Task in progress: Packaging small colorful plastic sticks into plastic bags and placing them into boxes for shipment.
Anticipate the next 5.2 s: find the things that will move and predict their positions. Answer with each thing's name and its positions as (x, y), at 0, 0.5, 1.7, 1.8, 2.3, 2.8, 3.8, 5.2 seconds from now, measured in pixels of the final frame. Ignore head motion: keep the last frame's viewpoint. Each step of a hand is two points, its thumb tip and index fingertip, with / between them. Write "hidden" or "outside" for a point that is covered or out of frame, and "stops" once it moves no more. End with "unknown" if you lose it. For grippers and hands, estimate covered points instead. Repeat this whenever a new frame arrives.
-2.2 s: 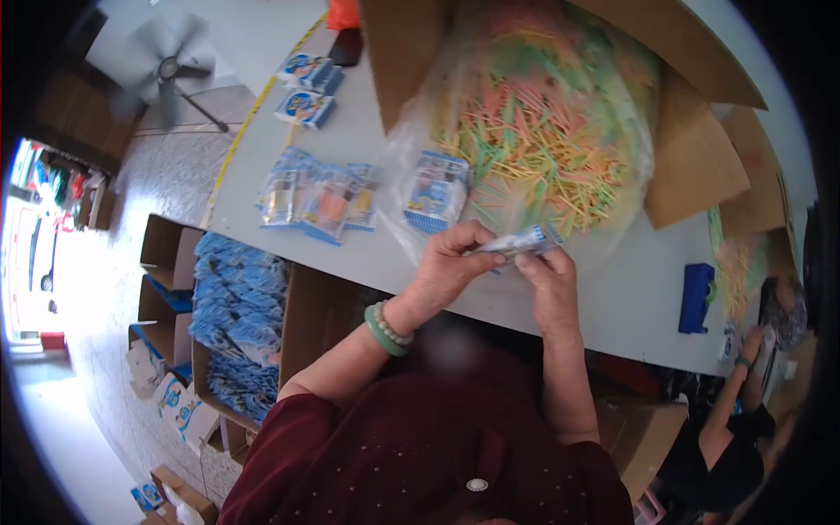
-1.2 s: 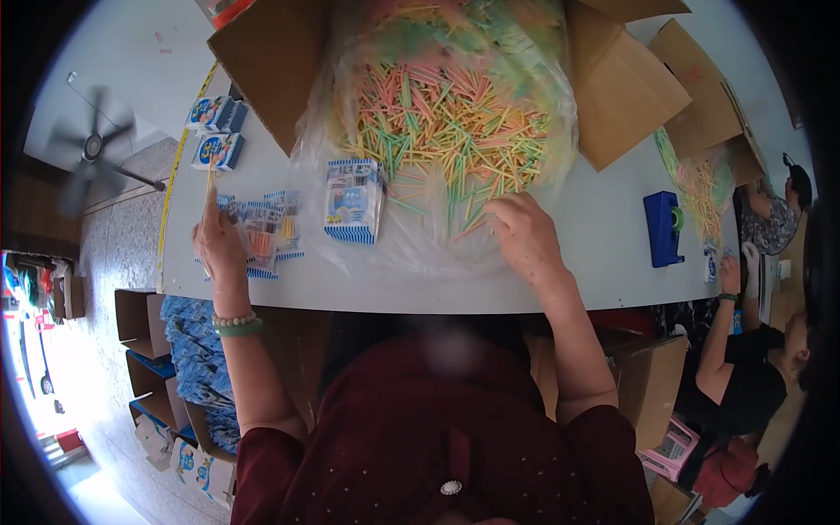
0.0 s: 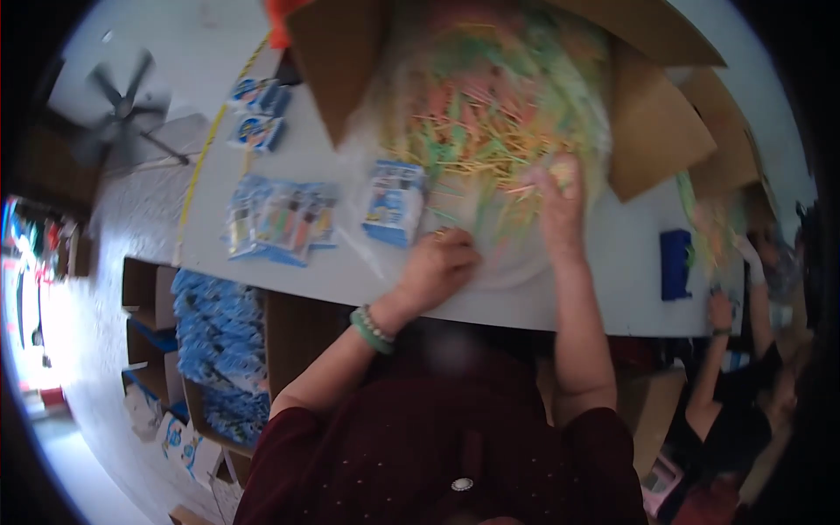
bunch of colorful plastic sticks: (562, 173) (507, 230) (523, 232) (518, 234) (518, 216) (498, 234) (498, 240) (509, 262)
left hand: (467, 270)/(474, 261) (474, 282)/(486, 263) (467, 283)/(481, 266) (468, 282)/(483, 263) (466, 282)/(479, 265) (500, 237)/(506, 207) (485, 231)/(481, 200) (389, 189)/(364, 194)
right hand: (540, 169)/(542, 166) (512, 244)/(503, 210) (529, 234)/(529, 226) (521, 236)/(520, 229) (516, 202)/(521, 205) (475, 238)/(482, 222) (485, 239)/(489, 231) (490, 260)/(493, 252)

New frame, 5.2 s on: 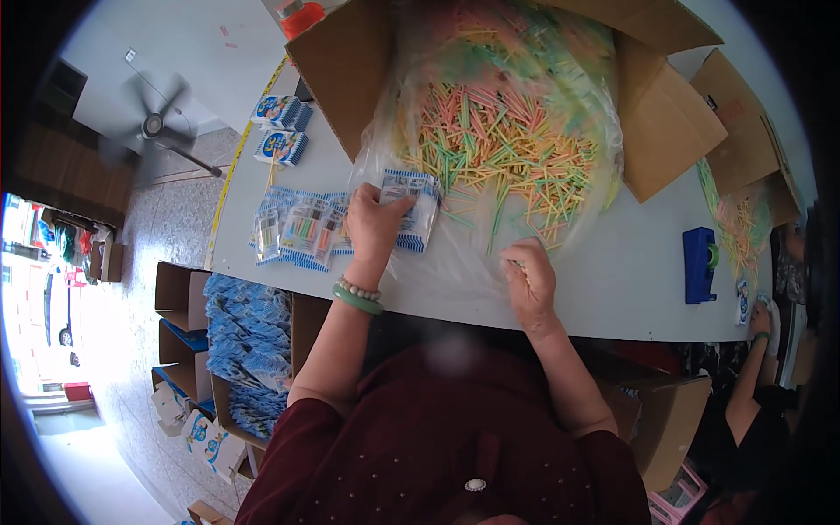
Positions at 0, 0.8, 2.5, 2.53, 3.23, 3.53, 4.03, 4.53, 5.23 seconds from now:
small blue-striped plastic bag: (409, 207) (420, 190) (471, 265) (472, 264) (492, 282) (490, 284) (500, 298) (501, 293) (499, 281)
bunch of colorful plastic sticks: (518, 265) hidden (524, 270) (524, 270) (516, 250) (519, 255) (519, 256) (528, 263) (501, 264)
left hand: (403, 199)/(379, 205) (416, 205)/(412, 199) (467, 260)/(459, 266) (467, 259)/(460, 264) (490, 275)/(486, 276) (491, 280)/(489, 280) (500, 289)/(499, 288) (497, 284)/(497, 284) (509, 270)/(517, 253)
right hand: (500, 264)/(501, 255) (517, 259)/(515, 248) (509, 240)/(507, 247) (518, 234)/(513, 242) (533, 228)/(526, 225) (543, 229)/(534, 234) (546, 232)/(538, 231) (555, 241)/(547, 244) (516, 238)/(507, 244)

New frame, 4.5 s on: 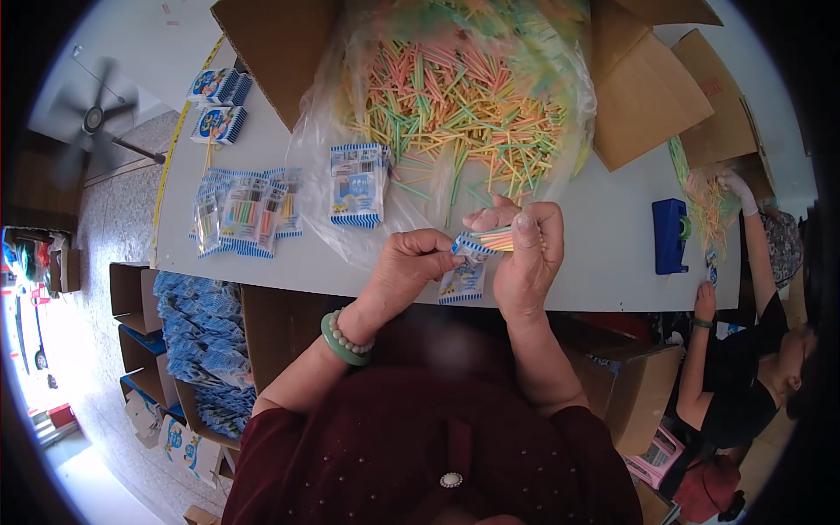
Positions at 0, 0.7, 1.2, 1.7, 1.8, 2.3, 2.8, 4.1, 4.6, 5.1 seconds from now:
small blue-striped plastic bag: (465, 269) (462, 258) (453, 218) (447, 220) (448, 222) (269, 195) (273, 215) stops
small blue-striped plastic bag: (357, 182) (357, 182) (357, 182) (357, 182) (357, 182) (357, 182) (358, 178) (483, 297) (463, 250) (479, 244)
bunch of colorful plastic sticks: (496, 239) (464, 239) (456, 212) hidden hidden hidden hidden hidden hidden hidden
bunch of colorful plastic sticks: hidden hidden hidden hidden hidden hidden hidden (528, 120) (532, 135) (510, 168)
left hand: (460, 259)/(459, 259) (473, 245)/(482, 226) (448, 204)/(464, 195) (445, 224)/(453, 212) (444, 222)/(449, 217) (280, 198)/(277, 195) (320, 202)/(311, 187) (483, 291)/(478, 283) (461, 259)/(466, 248) (467, 244)/(469, 241)
right hand: (528, 214)/(517, 217) (481, 211)/(471, 217) (505, 200)/(494, 165) (462, 229)/(461, 214) (454, 236)/(454, 220) (400, 250)/(400, 246) (370, 185)/(396, 177) (513, 145)/(509, 137) (516, 140)/(522, 131) (434, 226)/(439, 207)

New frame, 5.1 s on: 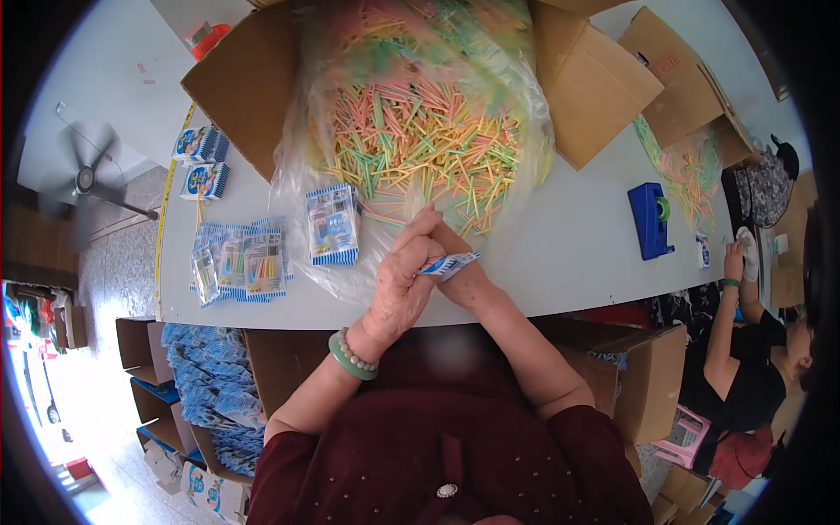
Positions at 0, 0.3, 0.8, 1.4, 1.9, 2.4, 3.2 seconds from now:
small blue-striped plastic bag: (450, 265) (439, 265) (455, 308) (426, 272) (393, 243) (400, 250) (419, 266)
bunch of colorful plastic sticks: (476, 187) (467, 207) (454, 237) (449, 231) (445, 244) (445, 237) (443, 216)
left hand: (444, 267)/(444, 263) (429, 267)/(429, 265) (447, 312)/(449, 305) (428, 274)/(427, 267) (396, 248)/(401, 230) (398, 246)/(400, 247) (421, 274)/(396, 285)
right hand: (413, 254)/(415, 235) (412, 256)/(417, 248) (460, 238)/(467, 236) (427, 238)/(434, 231) (426, 249)/(427, 239) (442, 233)/(437, 226) (473, 186)/(460, 186)

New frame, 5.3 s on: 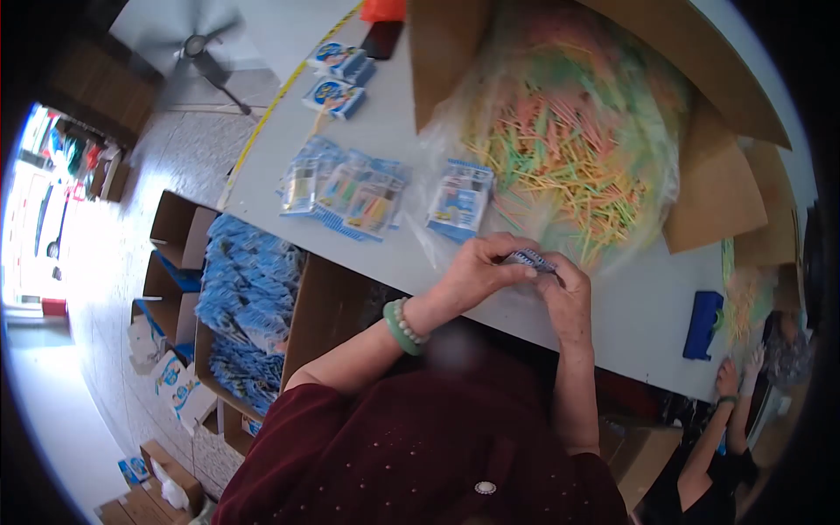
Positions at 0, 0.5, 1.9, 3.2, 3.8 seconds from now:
small blue-striped plastic bag: (528, 264) (443, 231) (369, 197) hidden hidden
stack of filled blue-striped bags: (344, 189) (344, 189) (333, 201) (346, 212) (338, 216)
left hand: (527, 271)/(534, 253) (450, 234)/(452, 228) (315, 204)/(316, 186) (344, 240)/(327, 187) (339, 248)/(332, 201)
right hand: (529, 277)/(527, 263) (482, 282)/(481, 268) (362, 204)/(395, 191) (362, 241)/(364, 171) (363, 254)/(365, 183)

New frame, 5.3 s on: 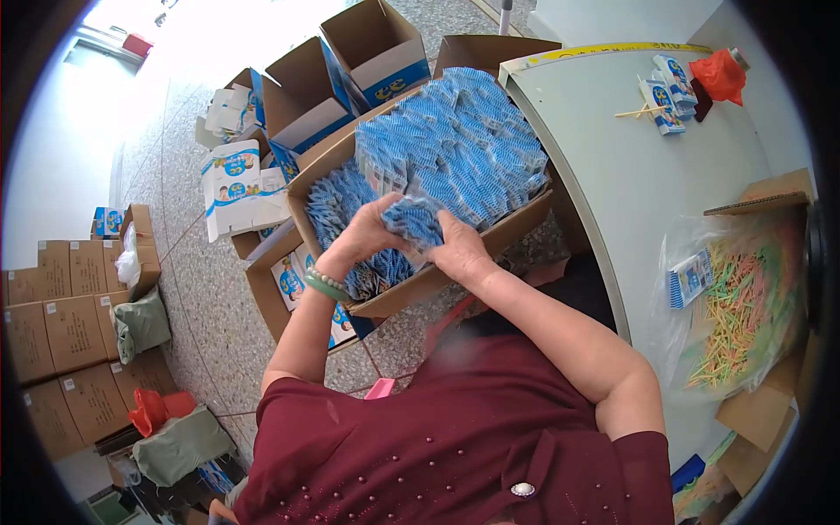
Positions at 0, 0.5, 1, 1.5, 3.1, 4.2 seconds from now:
small blue-striped plastic bag: (690, 278) (690, 278) (690, 278) (690, 278) (684, 239) (684, 233)
stack of filled blue-striped bags: (413, 223) (420, 220) (432, 206) (414, 197) hidden hidden
left hand: (410, 246)/(414, 201) (408, 246)/(394, 185) (407, 203)/(398, 180) (412, 183)/(389, 155) (662, 234)/(667, 232) (656, 222)/(662, 218)
right hand: (425, 252)/(435, 221) (436, 264)/(444, 226) (445, 263)/(433, 233) (573, 315)/(576, 293) (717, 394)/(717, 394) (717, 361)/(728, 370)

